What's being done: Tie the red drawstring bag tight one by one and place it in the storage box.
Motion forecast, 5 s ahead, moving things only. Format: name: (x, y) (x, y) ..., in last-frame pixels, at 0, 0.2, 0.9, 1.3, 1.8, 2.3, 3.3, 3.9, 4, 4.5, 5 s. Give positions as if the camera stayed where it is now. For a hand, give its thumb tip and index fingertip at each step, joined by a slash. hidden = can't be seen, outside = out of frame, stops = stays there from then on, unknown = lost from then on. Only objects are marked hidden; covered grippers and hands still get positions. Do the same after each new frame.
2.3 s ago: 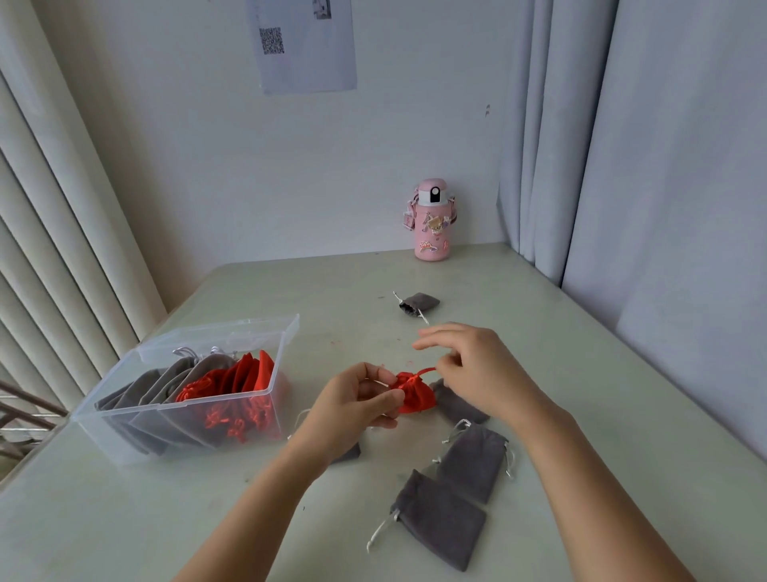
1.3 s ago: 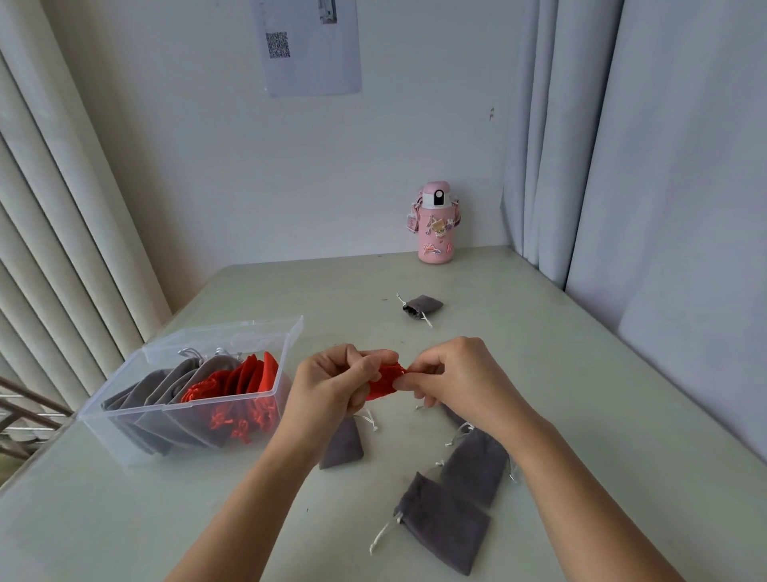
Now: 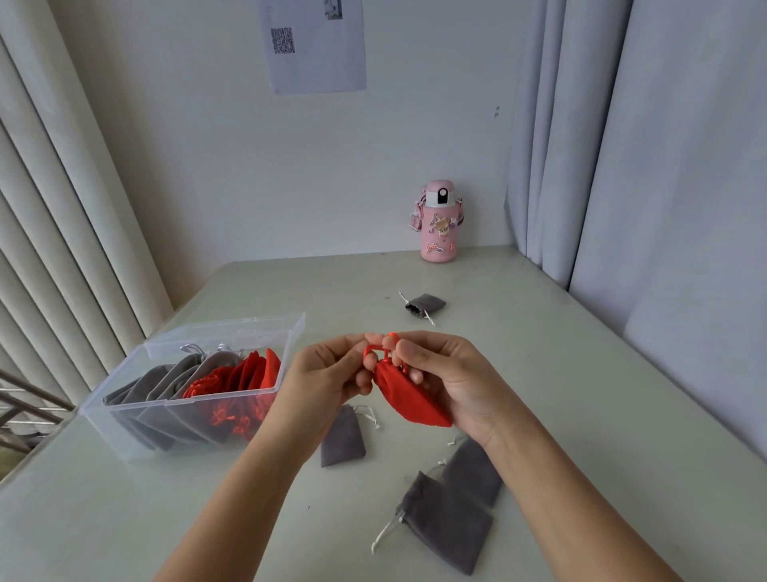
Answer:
red drawstring bag: (411, 395) (409, 390) (384, 375) (380, 400) (382, 392) (390, 388) (398, 368) (409, 403) (409, 411) (396, 389) (397, 386)
left hand: (364, 346)/(388, 343) (360, 353)/(375, 332) (366, 336)/(371, 365) (355, 326)/(368, 356) (368, 344)/(378, 345) (379, 367)/(388, 346) (385, 355)/(388, 356) (384, 352)/(387, 367) (388, 358)/(389, 372) (380, 351)/(387, 355) (379, 346)/(392, 348)
right hand: (398, 347)/(384, 345) (403, 342)/(391, 344) (405, 341)/(395, 344) (395, 349)/(381, 349) (381, 357)/(374, 346) (385, 351)/(372, 349) (392, 343)/(371, 341) (383, 364)/(385, 350) (385, 369)/(387, 359) (385, 350)/(383, 339) (385, 343)/(367, 322)

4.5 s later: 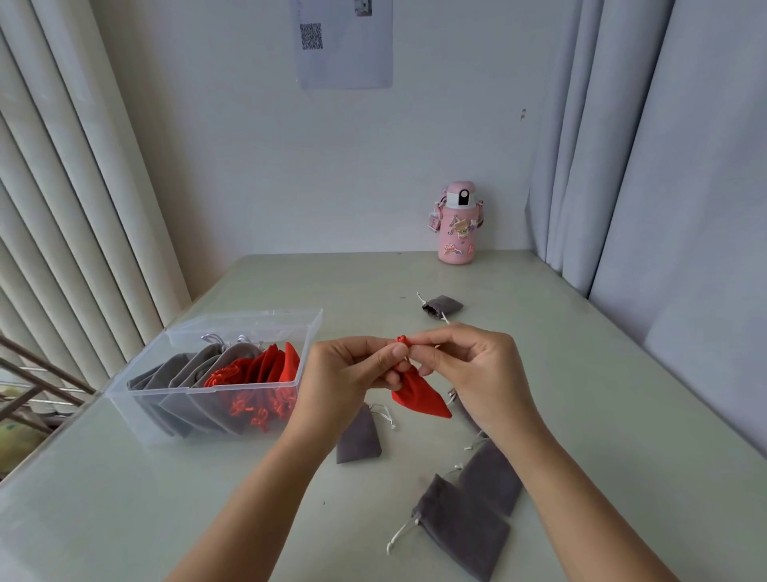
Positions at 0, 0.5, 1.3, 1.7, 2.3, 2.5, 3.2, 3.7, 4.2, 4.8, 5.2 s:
red drawstring bag: (418, 390) (420, 387) (419, 388) (402, 403) (405, 433) (401, 436) (412, 408) (409, 415) (411, 411) (420, 411) (414, 392)
left hand: (403, 351)/(410, 356) (403, 346)/(416, 348) (403, 350)/(414, 355) (405, 349)/(420, 350) (404, 350)/(411, 380) (400, 375)/(410, 376) (405, 360)/(408, 359) (406, 359)/(407, 353) (402, 356)/(405, 345) (410, 360)/(403, 352) (402, 341)/(390, 341)
right hand: (409, 350)/(408, 339) (409, 343)/(392, 320) (406, 358)/(416, 354) (399, 363)/(398, 366) (401, 375)/(391, 371) (401, 381)/(393, 382) (424, 352)/(409, 364) (411, 362)/(403, 353) (410, 359)/(404, 351) (411, 357)/(410, 359) (425, 349)/(420, 350)

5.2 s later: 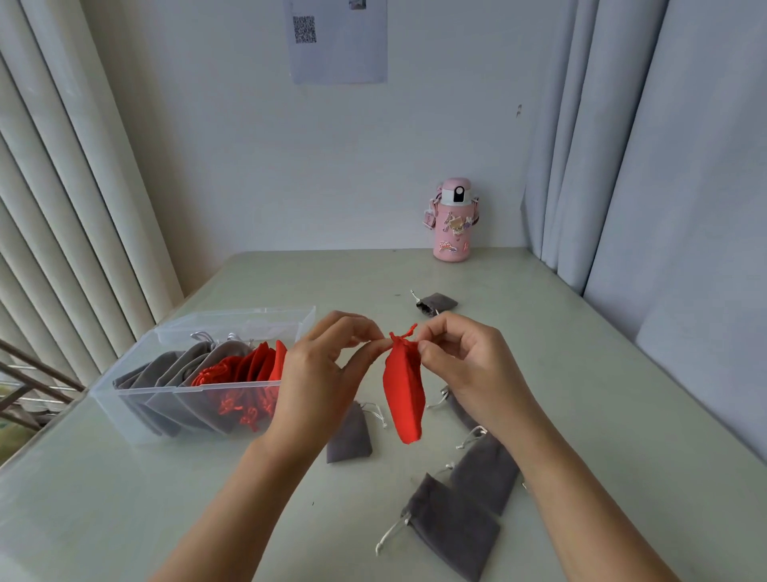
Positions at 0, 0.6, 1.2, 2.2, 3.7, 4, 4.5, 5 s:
red drawstring bag: (404, 391) (386, 398) (384, 400) (418, 402) (280, 347) (278, 361) (276, 364) (273, 385)
left hand: (392, 339)/(381, 339) (377, 336)/(382, 342) (380, 349)/(387, 344) (409, 377)/(408, 358) (270, 354)/(278, 353) (254, 361)/(266, 375) (286, 369)/(297, 360) (284, 402)/(280, 392)
right hand: (416, 347)/(411, 348) (413, 354)/(413, 354) (414, 356)/(414, 357) (419, 342)/(426, 346) (376, 404)/(382, 392) stops

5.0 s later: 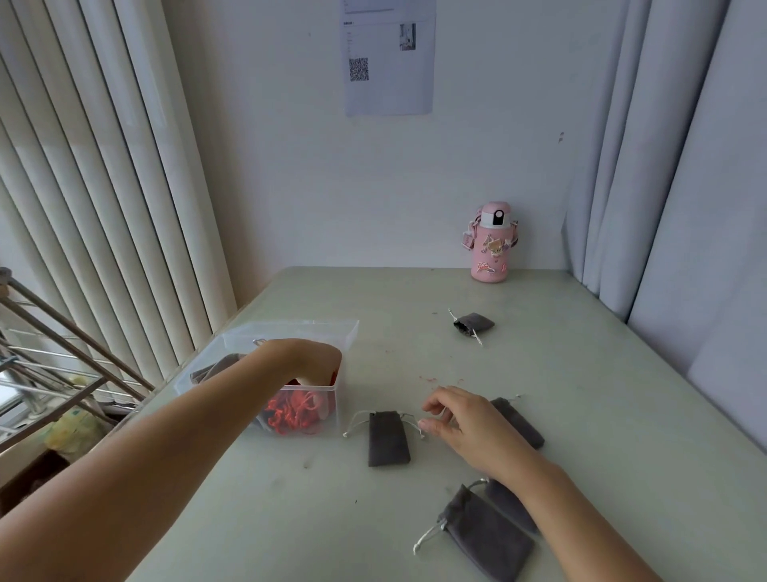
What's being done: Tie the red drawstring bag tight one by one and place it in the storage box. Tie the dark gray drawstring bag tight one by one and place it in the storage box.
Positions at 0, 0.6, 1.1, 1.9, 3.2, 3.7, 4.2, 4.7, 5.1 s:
red drawstring bag: (321, 391) (321, 383) (327, 368) stops
small dark gray drawstring bag: (387, 438) (387, 438) (401, 442) (452, 384) (416, 389) (412, 393) (412, 388) (429, 380) (475, 393)
left hand: (330, 407)/(326, 398) (330, 358)/(326, 364) (418, 452)/(401, 426) (430, 385)/(432, 365) (408, 373)/(411, 357) (406, 369)/(412, 359) (402, 362)/(410, 350) (392, 359)/(395, 341) (409, 375)/(403, 403)
right hand: (416, 418)/(422, 408) (421, 415)/(423, 410) (427, 415)/(424, 405) (453, 362)/(442, 362) (486, 355)/(477, 357) (436, 416)/(438, 390) (423, 423)/(420, 425) (472, 364)/(464, 382) (536, 337)/(552, 374)

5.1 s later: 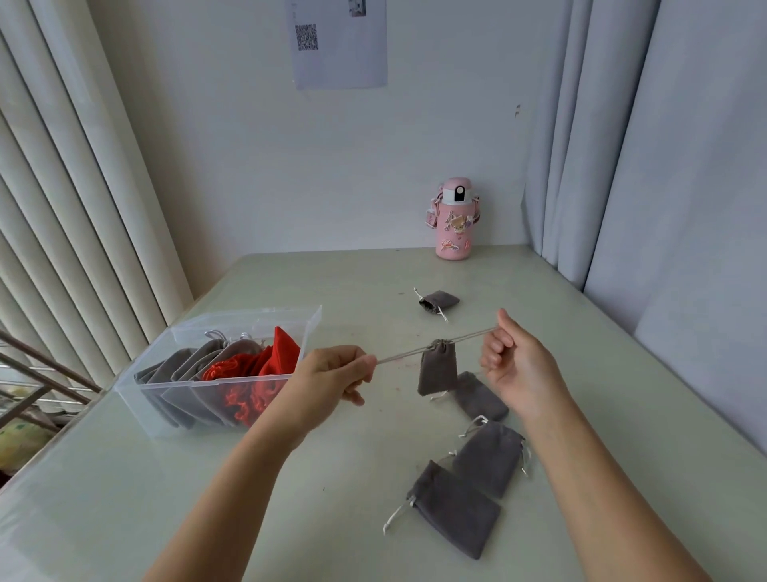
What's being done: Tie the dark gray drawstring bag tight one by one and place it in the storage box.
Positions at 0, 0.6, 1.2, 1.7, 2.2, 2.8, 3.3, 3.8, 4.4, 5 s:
small dark gray drawstring bag: (437, 368) (416, 362) (401, 419) (378, 434) (376, 430) (409, 416) (378, 412) (395, 411) (403, 408) (408, 389)
left hand: (372, 355)/(367, 385) (351, 337)/(344, 357) (391, 368)/(403, 368) (396, 353)/(405, 376) (381, 356)/(389, 382) (390, 364)/(390, 361) (389, 360)/(390, 359) (394, 364)/(387, 363) (383, 356)/(380, 356) (381, 354)/(383, 396)
right hand: (497, 309)/(513, 343) (489, 300)/(490, 330) (392, 362)/(389, 353) (380, 358)/(382, 335) (377, 367)/(375, 388) (402, 345)/(401, 368) (393, 370)/(381, 359) (397, 364)/(386, 349) (388, 370)/(380, 371) (400, 348)/(390, 352)

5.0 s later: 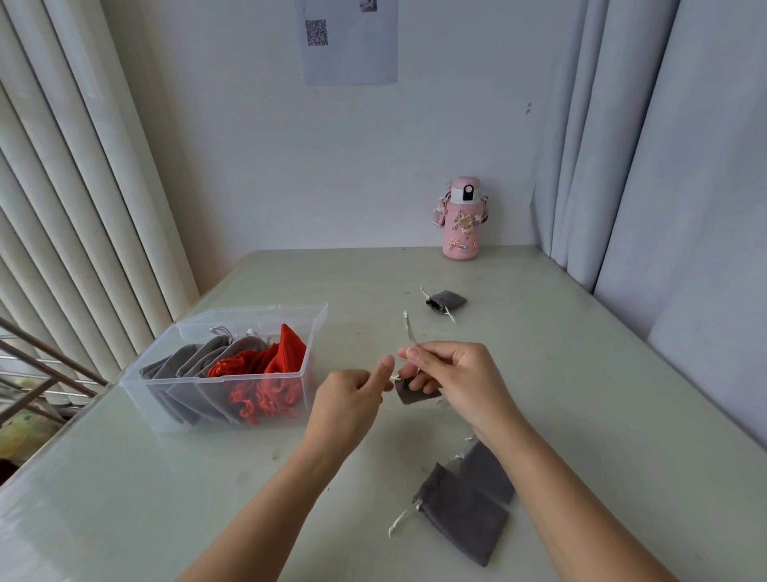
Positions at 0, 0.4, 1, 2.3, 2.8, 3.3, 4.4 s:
small dark gray drawstring bag: (415, 390) (400, 400) (396, 403) (398, 390) (396, 390) (389, 393) (413, 353)
left hand: (388, 354)/(390, 397) (380, 357)/(397, 363) (391, 348)/(412, 364) (394, 362)/(398, 354) (394, 365)/(407, 355) (391, 359)/(402, 343) (391, 354)/(403, 361)
right hand: (407, 349)/(397, 353) (399, 360)/(383, 354) (386, 366)/(391, 370) (416, 342)/(404, 348) (397, 377)/(398, 361) (407, 358)/(394, 343) (455, 328)/(476, 311)

